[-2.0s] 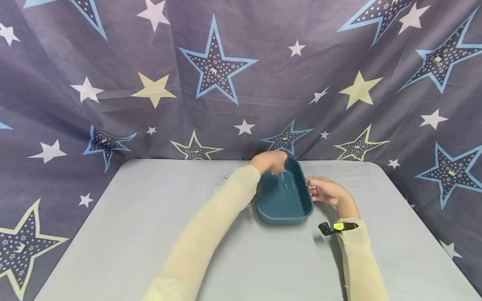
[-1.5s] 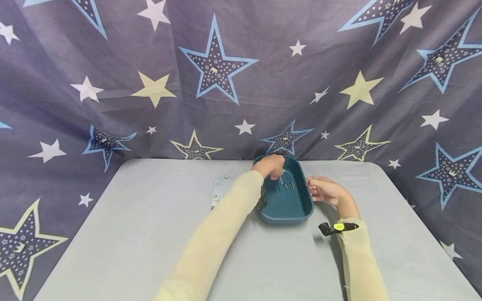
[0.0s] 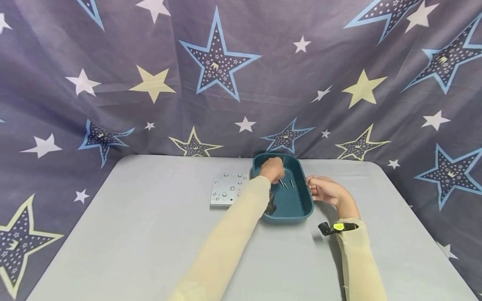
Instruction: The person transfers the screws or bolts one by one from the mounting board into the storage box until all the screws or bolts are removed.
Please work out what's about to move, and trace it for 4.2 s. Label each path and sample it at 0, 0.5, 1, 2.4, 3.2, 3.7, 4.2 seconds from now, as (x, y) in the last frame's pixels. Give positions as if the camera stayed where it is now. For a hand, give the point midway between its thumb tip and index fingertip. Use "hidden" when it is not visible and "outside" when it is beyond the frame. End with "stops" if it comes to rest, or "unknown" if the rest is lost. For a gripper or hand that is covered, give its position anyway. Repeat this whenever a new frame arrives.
left hand: (273, 173) (274, 172) (274, 172) (282, 169) (265, 151) (249, 167) (234, 181)

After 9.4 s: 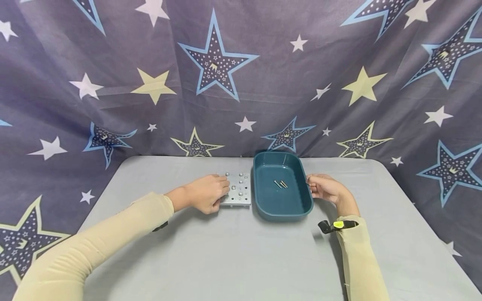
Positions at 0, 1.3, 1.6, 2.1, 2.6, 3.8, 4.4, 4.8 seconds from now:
left hand: (216, 197) (218, 196) (217, 196) (216, 195) (215, 197) (216, 196) (221, 191) (222, 189)

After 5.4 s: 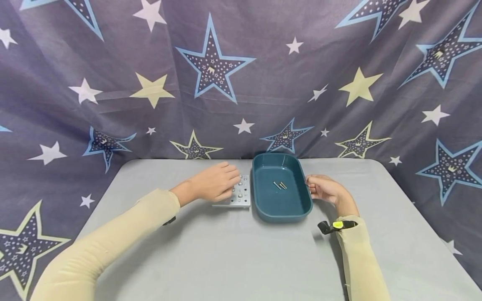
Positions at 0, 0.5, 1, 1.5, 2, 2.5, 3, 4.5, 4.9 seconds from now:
small silver screw: hidden hidden hidden hidden hidden hidden (279, 167) (271, 180) (272, 182)
left hand: (229, 185) (238, 177) (247, 167) (255, 157) (266, 151) (271, 152) (272, 157) (261, 174) (262, 175)

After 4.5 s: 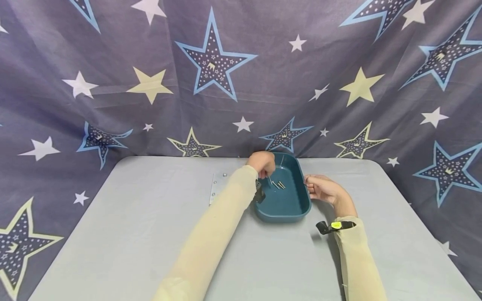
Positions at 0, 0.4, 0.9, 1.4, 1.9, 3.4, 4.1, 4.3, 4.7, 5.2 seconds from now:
left hand: (260, 173) (261, 174) (261, 175) (265, 172) (265, 172) (267, 173) (270, 152) (269, 143) (254, 151) (237, 164)

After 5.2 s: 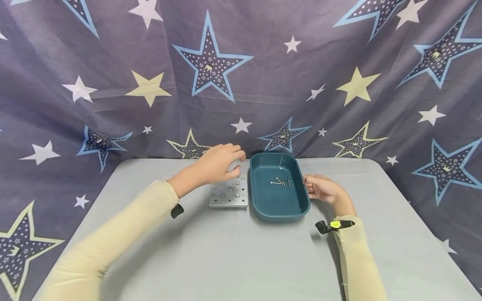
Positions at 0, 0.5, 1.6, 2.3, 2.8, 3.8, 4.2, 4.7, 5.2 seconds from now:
left hand: (235, 164) (225, 178) (209, 194) stops

